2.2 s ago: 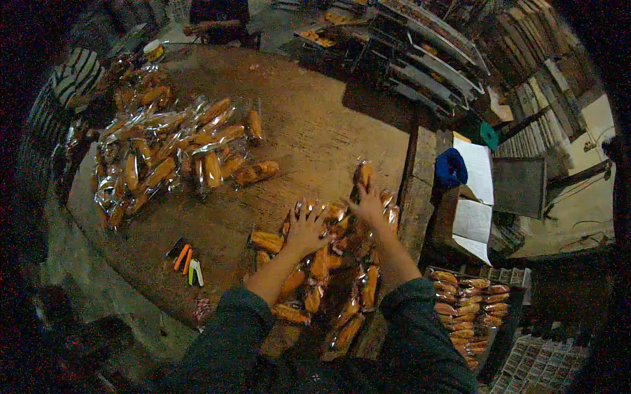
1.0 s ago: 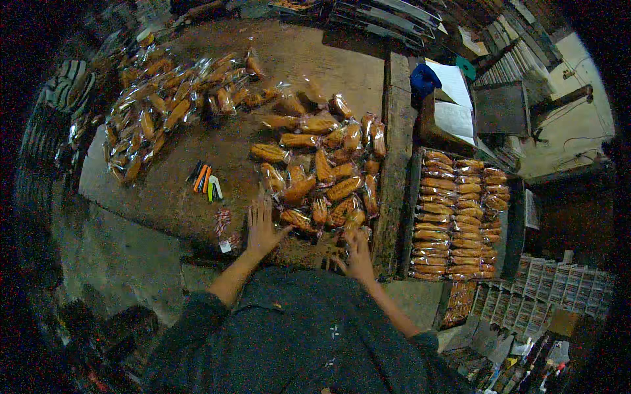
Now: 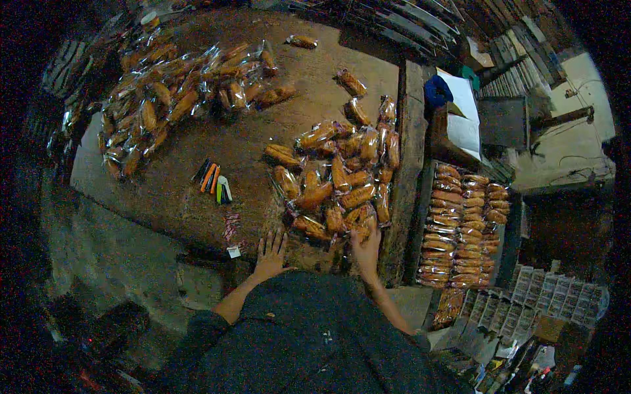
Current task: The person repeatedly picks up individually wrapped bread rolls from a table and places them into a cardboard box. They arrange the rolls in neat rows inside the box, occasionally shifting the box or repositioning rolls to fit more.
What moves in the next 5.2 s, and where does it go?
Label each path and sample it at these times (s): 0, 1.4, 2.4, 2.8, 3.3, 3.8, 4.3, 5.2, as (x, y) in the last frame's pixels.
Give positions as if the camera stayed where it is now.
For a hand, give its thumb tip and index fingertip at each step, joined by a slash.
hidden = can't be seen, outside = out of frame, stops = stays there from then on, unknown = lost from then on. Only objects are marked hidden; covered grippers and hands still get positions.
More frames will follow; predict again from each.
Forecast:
wrapped bread roll: (303, 41) (303, 41) (303, 41) (303, 41) (303, 41) (303, 41) (307, 44) (360, 92)
wrapped bread roll: hidden hidden (357, 33) (357, 33) (357, 33) (357, 33) (357, 34) (378, 81)
left hand: (291, 261)/(283, 234) (309, 161)/(301, 140) (296, 219)/(282, 194) (306, 206)/(296, 183) (298, 201)/(287, 183) (289, 78)/(276, 64) (314, 49)/(304, 37) (346, 185)/(340, 183)
right hand: (352, 233)/(370, 223) (364, 96)/(376, 84) (352, 213)/(378, 194) (349, 199)/(373, 183) (289, 117)/(293, 99) (280, 80)/(285, 62) (353, 35)/(359, 29) (375, 132)/(373, 129)

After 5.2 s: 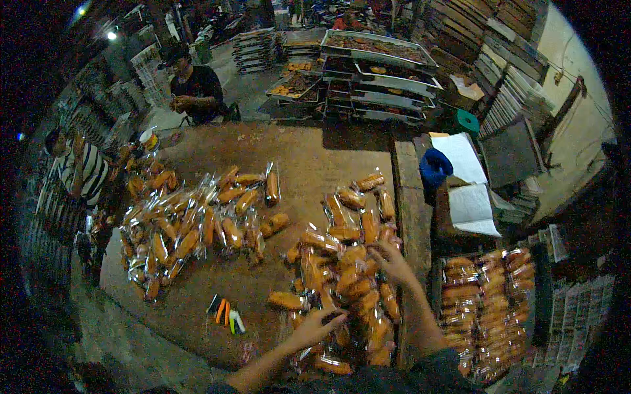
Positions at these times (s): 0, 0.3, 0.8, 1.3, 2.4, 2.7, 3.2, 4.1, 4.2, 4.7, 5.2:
bunch of wrapped bread rolls: hidden hidden hidden hidden (303, 353) (293, 330) (300, 346) (298, 350) (292, 348) (286, 346) (293, 341)
left hand: (342, 321)/(340, 315) (312, 365)/(305, 355) (323, 355)/(313, 336) (309, 345)/(296, 329) (302, 357)/(286, 350) (299, 312)/(281, 305) (302, 335)/(289, 319) (295, 343)/(292, 344) (292, 343)/(281, 341) (295, 359)/(284, 339) (297, 353)/(284, 334)
right hand: (370, 254)/(369, 247) (351, 359)/(362, 345) (348, 357)/(362, 341) (341, 340)/(351, 323) (319, 328)/(317, 310) (321, 328)/(320, 309) (347, 371)/(361, 356) (334, 347)/(325, 333) (331, 343)/(323, 329) (339, 365)/(345, 351) (333, 375)/(343, 358)

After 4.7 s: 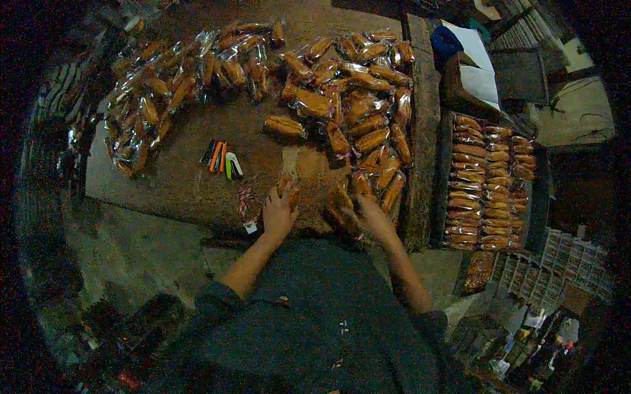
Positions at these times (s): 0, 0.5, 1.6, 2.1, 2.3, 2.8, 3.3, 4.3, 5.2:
bunch of wrapped bread rolls: (287, 192) (294, 187) (287, 176) (294, 167) (296, 168) (294, 179) (293, 175) (298, 188) (322, 115)
bunch of wrapped bread rolls: (347, 212) (339, 216) (335, 210) (329, 214) (356, 190) (351, 203) (328, 193) (329, 227) (351, 218)
left hand: (295, 209)/(286, 182) (297, 203)/(284, 179) (282, 179)/(287, 179) (297, 184)/(293, 154) (299, 187)/(298, 157) (300, 199)/(286, 174) (297, 193)/(277, 175) (297, 213)/(286, 189) (303, 124)/(323, 110)
right hand: (346, 212)/(352, 195) (336, 230)/(348, 209) (335, 229)/(345, 204) (340, 222)/(340, 204) (347, 201)/(363, 190) (359, 193)/(359, 192) (339, 188)/(334, 168) (345, 233)/(340, 212) (338, 231)/(358, 219)

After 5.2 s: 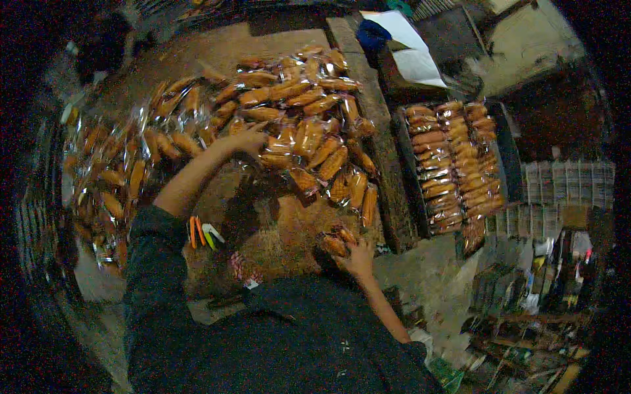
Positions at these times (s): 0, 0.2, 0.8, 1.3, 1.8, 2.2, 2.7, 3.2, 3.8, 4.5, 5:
bunch of wrapped bread rolls: (276, 153) (271, 156) (278, 206) (293, 223) (305, 227) (306, 228) (296, 225) (292, 245) (285, 249) (295, 233) (303, 227)
bunch of wrapped bread rolls: (338, 241) (335, 243) (334, 241) (331, 230) (335, 232) (335, 227) (356, 222) (354, 227) (322, 238) (337, 234) (369, 232)
left hand: (261, 168)/(275, 147) (256, 166)/(259, 150) (268, 208)/(273, 205) (289, 255)/(287, 219) (298, 250)/(302, 221) (304, 251)/(295, 226) (306, 242)/(288, 227) (298, 268)/(292, 245) (293, 271)/(286, 246) (288, 261)/(303, 223) (302, 254)/(306, 223)
right hand: (331, 258)/(345, 239) (329, 258)/(342, 237) (332, 257)/(334, 229) (335, 248)/(339, 224) (343, 246)/(339, 231) (350, 238)/(348, 213) (355, 234)/(368, 205) (350, 235)/(363, 215) (324, 251)/(335, 225) (343, 235)/(352, 222) (361, 234)/(368, 226)

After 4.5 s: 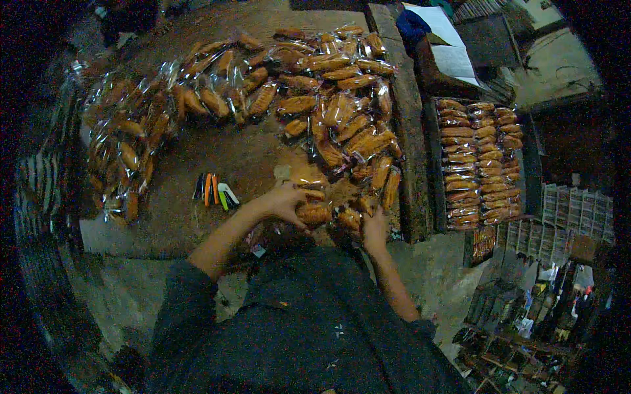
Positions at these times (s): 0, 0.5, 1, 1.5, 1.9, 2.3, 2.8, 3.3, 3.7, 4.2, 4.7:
bunch of wrapped bread rolls: (312, 205) (321, 200) (317, 205) (311, 208) (302, 210) (303, 206) (297, 203) (296, 209) (281, 213) (362, 176) (503, 171)
bunch of wrapped bread rolls: (353, 214) (386, 215) (378, 193) (363, 212) (357, 213) (359, 210) (375, 180) (381, 175) (361, 204) (433, 239) (470, 265)
left hand: (300, 232)/(322, 196) (316, 227)/(324, 197) (319, 234)/(324, 200) (308, 238)/(320, 203) (309, 237)/(315, 211) (306, 234)/(311, 205) (304, 228)/(311, 201) (311, 233)/(301, 209) (301, 233)/(286, 207) (358, 202)/(352, 177) (505, 169)/(499, 159)
right hand: (359, 215)/(370, 204) (378, 216)/(386, 210) (371, 192)/(379, 185) (359, 229)/(368, 210) (354, 235)/(361, 212) (355, 232)/(359, 203) (367, 206)/(371, 173) (394, 184)/(377, 180) (377, 205)/(366, 190) (406, 266)/(432, 246) (461, 278)/(472, 266)

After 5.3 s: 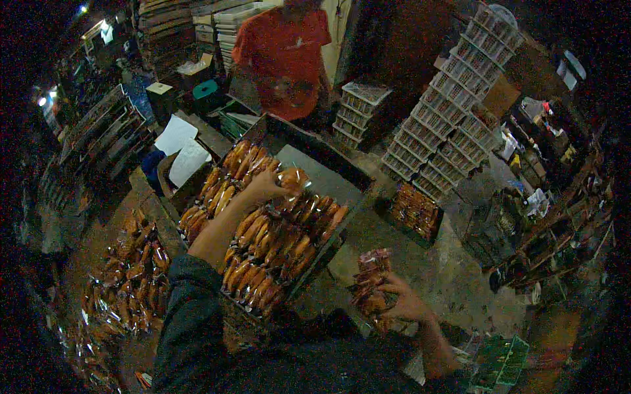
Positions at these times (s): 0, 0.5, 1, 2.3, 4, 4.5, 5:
bunch of wrapped bread rolls: (288, 185) (298, 190) (288, 192) (285, 192) (286, 193) (283, 185) (275, 183)
bunch of wrapped bread rolls: (375, 290) (321, 228) (317, 218) (313, 215) (319, 221) stops
left hand: (294, 192)/(281, 181) (295, 206)/(290, 189) (285, 207)/(283, 189) (285, 212)/(280, 195) (296, 207)/(278, 189) (292, 199)/(282, 186) (271, 183)/(263, 181)
right hand: (372, 318)/(371, 285) (350, 239)/(326, 233) (333, 227)/(320, 224) (331, 222)/(313, 227) (322, 196)/(316, 189) (296, 166)/(288, 154) (278, 171)/(274, 170)

